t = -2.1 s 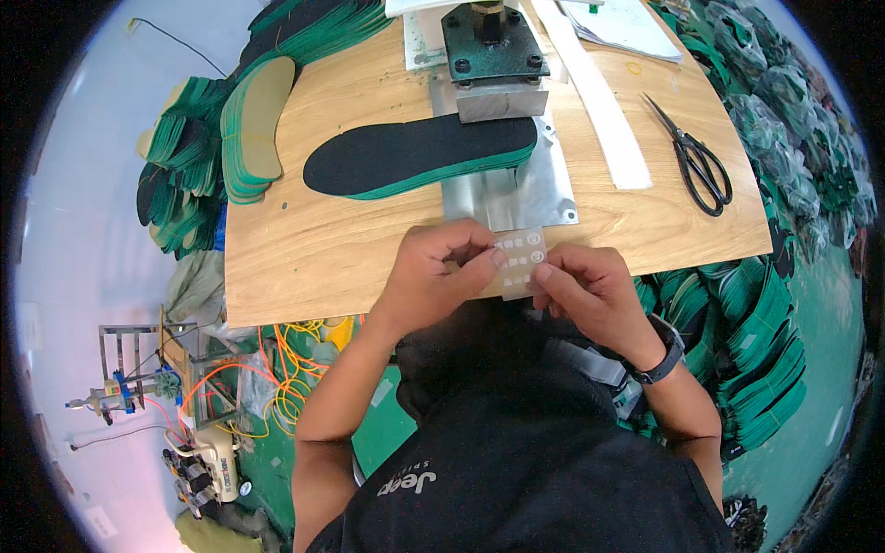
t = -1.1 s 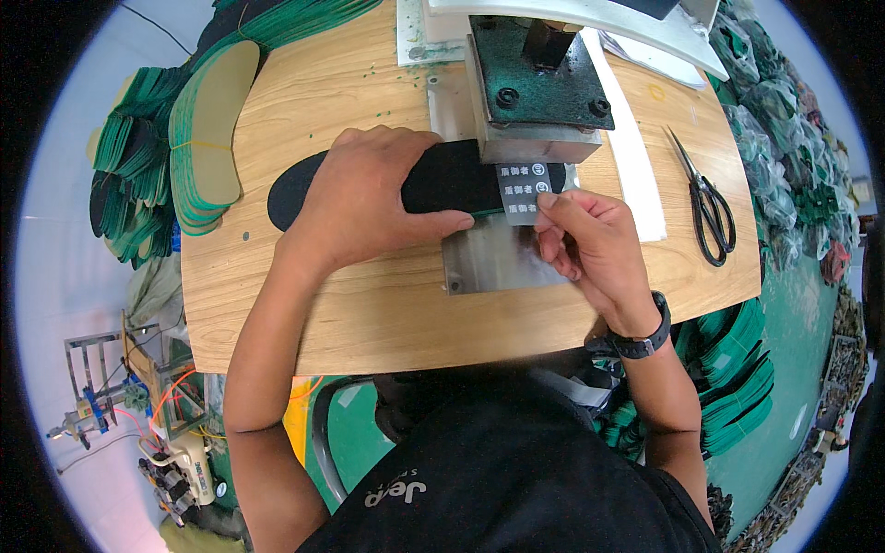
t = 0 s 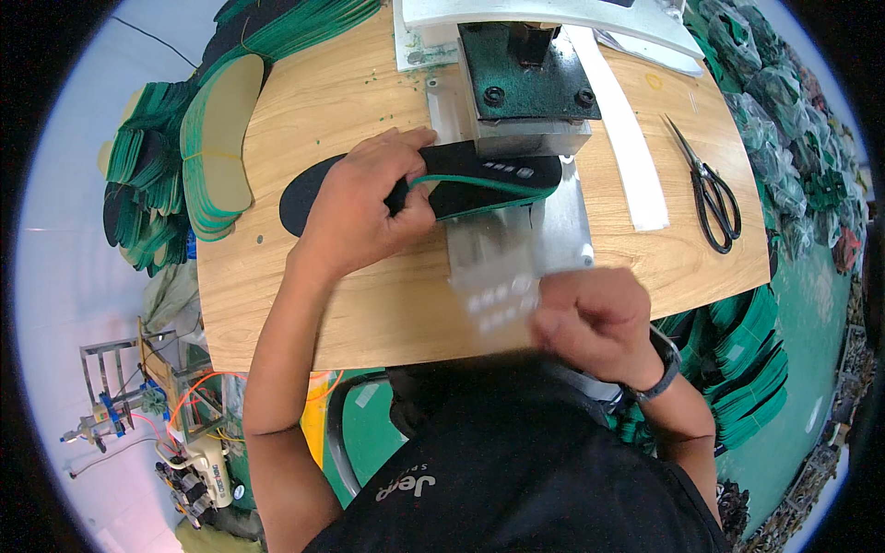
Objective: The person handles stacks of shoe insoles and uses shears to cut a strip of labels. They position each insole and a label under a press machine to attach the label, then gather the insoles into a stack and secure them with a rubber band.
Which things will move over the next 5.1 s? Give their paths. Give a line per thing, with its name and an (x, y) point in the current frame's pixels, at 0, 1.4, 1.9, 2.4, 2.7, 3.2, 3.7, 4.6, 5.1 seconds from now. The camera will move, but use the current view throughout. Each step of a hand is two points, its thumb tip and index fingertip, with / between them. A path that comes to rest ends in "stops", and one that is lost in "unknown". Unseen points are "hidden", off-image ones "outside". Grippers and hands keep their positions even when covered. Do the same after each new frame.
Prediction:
stack of black and green insoles: (431, 184) (441, 176) (432, 175) (413, 183) (409, 174) (402, 182) stops
short piece of label film: (498, 297) hidden (523, 174) (560, 244) (533, 178) (516, 170) (520, 170) (522, 170) (520, 163)
left hand: (416, 191)/(413, 170) (452, 212)/(443, 130) (460, 218)/(439, 130) (389, 166)/(395, 142) (361, 159)/(378, 145) (348, 154)/(359, 145) (350, 153)/(360, 145) (348, 151)/(358, 146) (344, 147)/(355, 146)
right hand: (542, 303)/(542, 311) (584, 200)/(583, 192) (547, 203)/(545, 187) (596, 274)/(597, 267) (558, 221)/(557, 206) (549, 217)/(534, 186) (560, 215)/(540, 182) (557, 232)/(534, 185) (541, 239)/(524, 209)

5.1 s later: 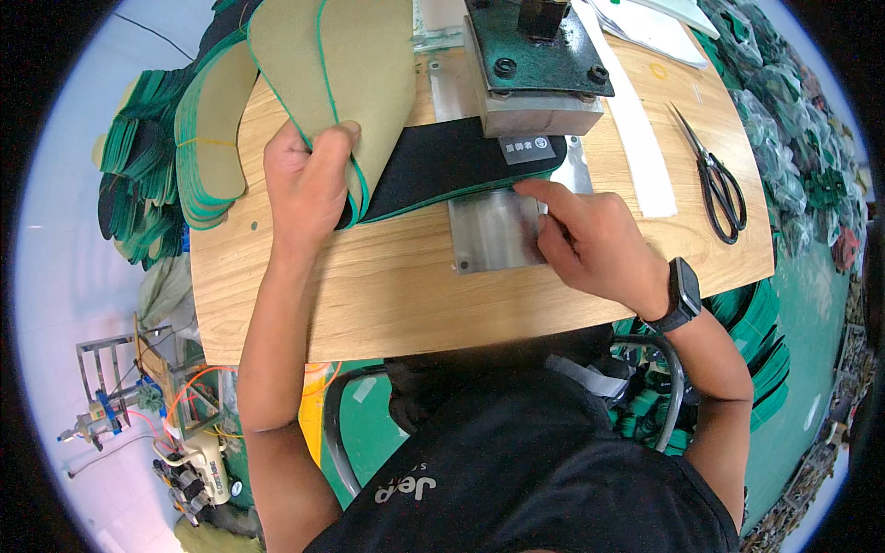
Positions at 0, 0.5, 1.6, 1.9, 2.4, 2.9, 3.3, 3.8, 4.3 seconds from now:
stack of black and green insoles: (398, 163) (415, 161) (426, 170) stops
long strip of printed labels: hidden hidden (692, 147) (661, 326) (625, 337) (600, 351) (601, 349) (615, 354) (619, 352)
black shears: (714, 177) (714, 177) (714, 177) (714, 177) (706, 168) (686, 334) (666, 355) (667, 358) (718, 311)
left hand: (343, 127)/(355, 126) (374, 120)/(380, 112) (619, 221)/(618, 202) (669, 225)/(674, 196) (599, 276)/(611, 277) (574, 283)/(587, 285) (589, 288)/(597, 295) (615, 311)/(611, 319) (619, 308)/(611, 310)
right hand: (549, 224)/(530, 193) (642, 70)/(646, 71) (670, 79)/(668, 57) (673, 393)/(676, 372) (718, 193)/(726, 182) (707, 390)/(679, 317) (667, 445)/(650, 322) (669, 439)/(652, 331) (697, 349)/(707, 289)

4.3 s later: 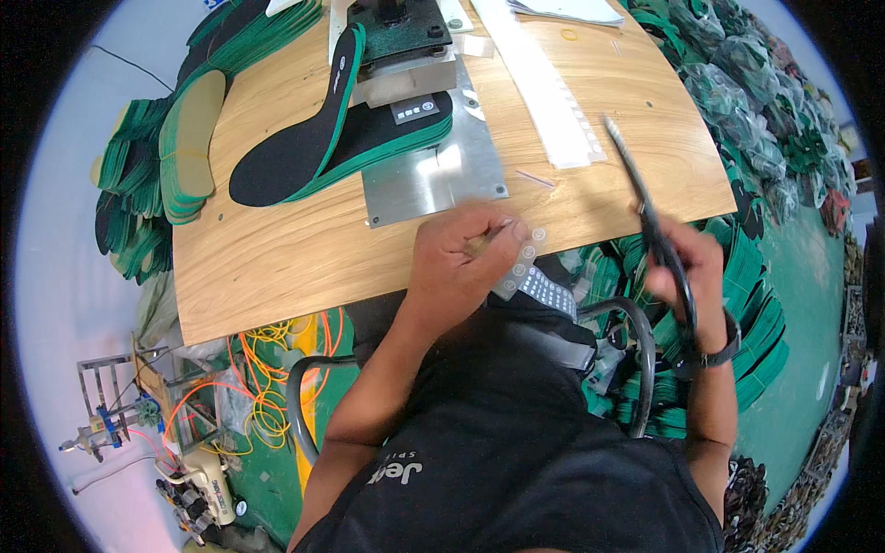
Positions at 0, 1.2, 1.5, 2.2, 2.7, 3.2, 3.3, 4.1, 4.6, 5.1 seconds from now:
stack of black and green insoles: (332, 145) (343, 133) (342, 132) (339, 129) (337, 131) (333, 135) (331, 136) (339, 134) (346, 133) (348, 135)
long strip of printed labels: (532, 281) (445, 249) (427, 255) (440, 185) (440, 191) (441, 190) (440, 189) (443, 194) (445, 189) (451, 198)
black shears: (655, 235) (650, 123) stops
left hand: (519, 233)/(515, 239) (371, 168)/(348, 84) (351, 150)/(344, 94) (332, 109)/(342, 102) (340, 116)/(338, 103) (345, 121)/(336, 118) (346, 121)/(336, 119) (363, 142)/(346, 96) (367, 156)/(350, 96) (370, 158)/(349, 97)
right hand: (634, 276)/(640, 217) (474, 261)/(470, 248) (451, 268)/(452, 256) (445, 140)/(443, 159) (440, 138)/(445, 159) (442, 143)/(443, 160) (442, 142)/(443, 158) (443, 133)/(444, 160) (456, 112)/(450, 153) (447, 141)/(446, 157)

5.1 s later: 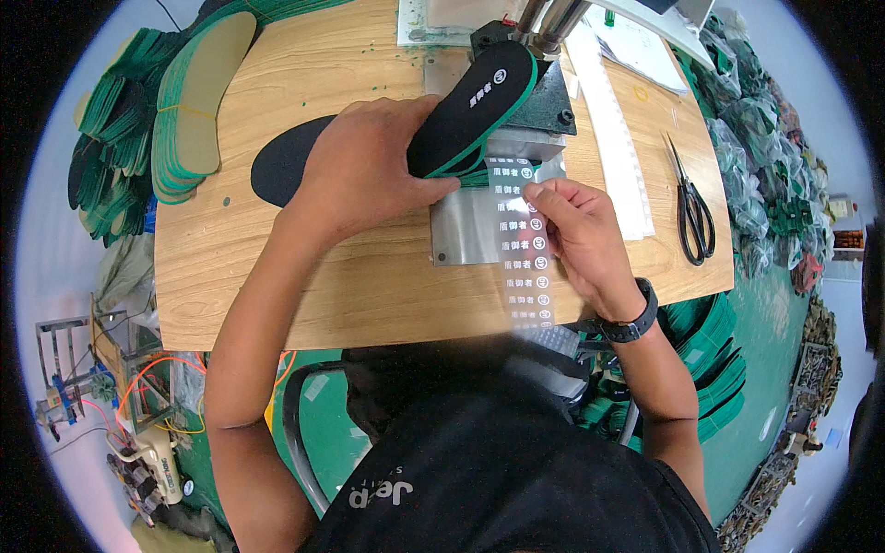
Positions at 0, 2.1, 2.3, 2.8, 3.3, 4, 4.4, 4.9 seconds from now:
stack of black and green insoles: (422, 145) (399, 141) (378, 144) (371, 146) (376, 145) (404, 144) (370, 144) (375, 143)
long strip of printed labels: (523, 249) (568, 253) (538, 249) (527, 251) (523, 245) (534, 255) (521, 249) (527, 246)
left hand: (445, 182)/(433, 100) (411, 144)/(411, 115) (375, 118)/(378, 108) (363, 117)/(367, 109) (376, 125)/(375, 110) (420, 176)/(416, 105) (363, 121)/(363, 108) (376, 137)/(368, 113)
right hand: (533, 188)/(526, 204) (576, 190)/(561, 198) (546, 175)/(534, 191) (539, 173)/(527, 194) (526, 173)/(520, 203) (544, 185)/(531, 208) (520, 181)/(513, 207) (524, 179)/(517, 206)

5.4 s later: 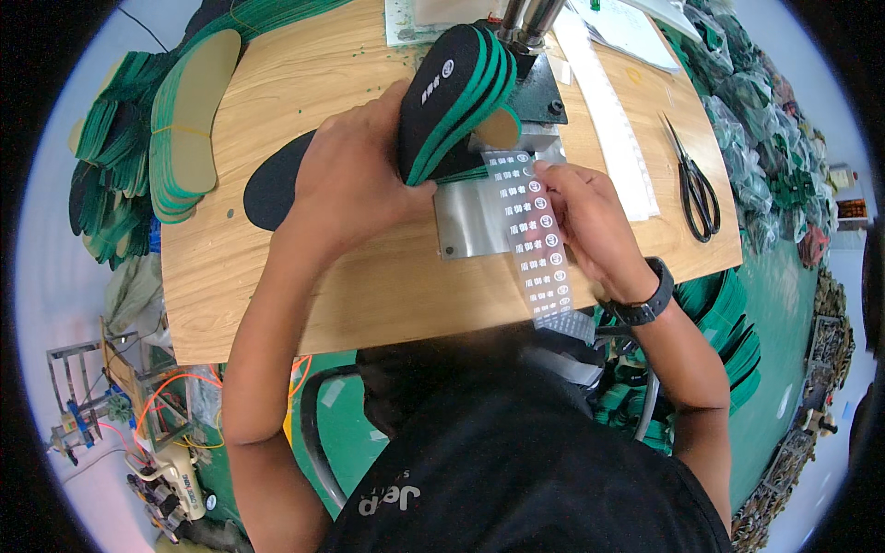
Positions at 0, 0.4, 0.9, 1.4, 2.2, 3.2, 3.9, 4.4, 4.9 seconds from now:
stack of black and green insoles: (418, 141) (382, 144) (369, 147) (388, 142) (367, 153) (364, 150) (402, 136) (345, 150) (346, 152)
long strip of printed labels: (536, 243) (552, 249) (526, 241) (529, 242) (528, 256) (521, 249) (556, 252) (518, 247) (513, 243)
left hand: (422, 174)/(416, 88) (397, 147)/(385, 117) (357, 134)/(350, 115) (391, 156)/(372, 100) (357, 139)/(349, 117) (371, 148)/(350, 119) (395, 175)/(376, 94) (328, 142)/(316, 131) (333, 140)/(319, 130)
right hand: (538, 167)/(534, 195) (559, 176)/(547, 186) (524, 172)/(521, 198) (526, 170)/(523, 202) (530, 174)/(524, 199) (519, 178)/(521, 213) (574, 180)/(562, 195) (514, 171)/(529, 207) (514, 174)/(526, 211)

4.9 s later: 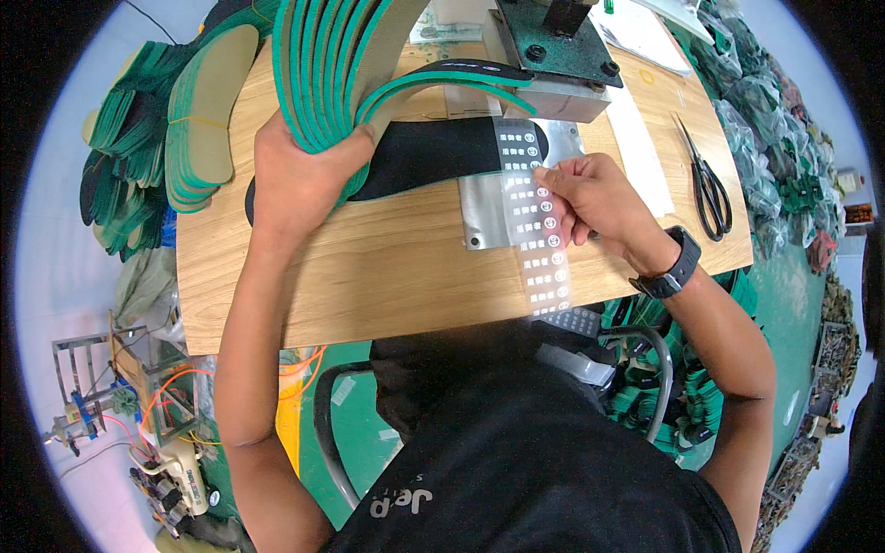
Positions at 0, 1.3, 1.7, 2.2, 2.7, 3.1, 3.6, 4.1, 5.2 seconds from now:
stack of black and green insoles: (376, 141) (410, 165) (351, 237) (290, 286) (336, 267) (600, 266) (708, 145) (780, 213) (780, 213)
long strip of printed labels: (538, 235) (590, 196) stops
bundle of tan and green insoles: (206, 116) (206, 116) (206, 116) (206, 116) (206, 116) (206, 116) (208, 120) (356, 212) (660, 354)
left hand: (365, 128)/(350, 119) (359, 200)/(353, 122) (363, 252)/(324, 167) (279, 306)/(185, 226) (279, 309)/(186, 234) (147, 172)/(124, 158) (204, 111)/(173, 118) (315, 209)/(326, 169) (638, 392)/(647, 322)
right hand: (537, 170)/(548, 206) (701, 36)/(691, 33) (407, 238)/(385, 172) (352, 304)/(334, 234) (339, 294)/(331, 233) (622, 330)/(676, 210) (720, 121)/(728, 115) (477, 307)/(432, 281) (640, 340)/(612, 270)

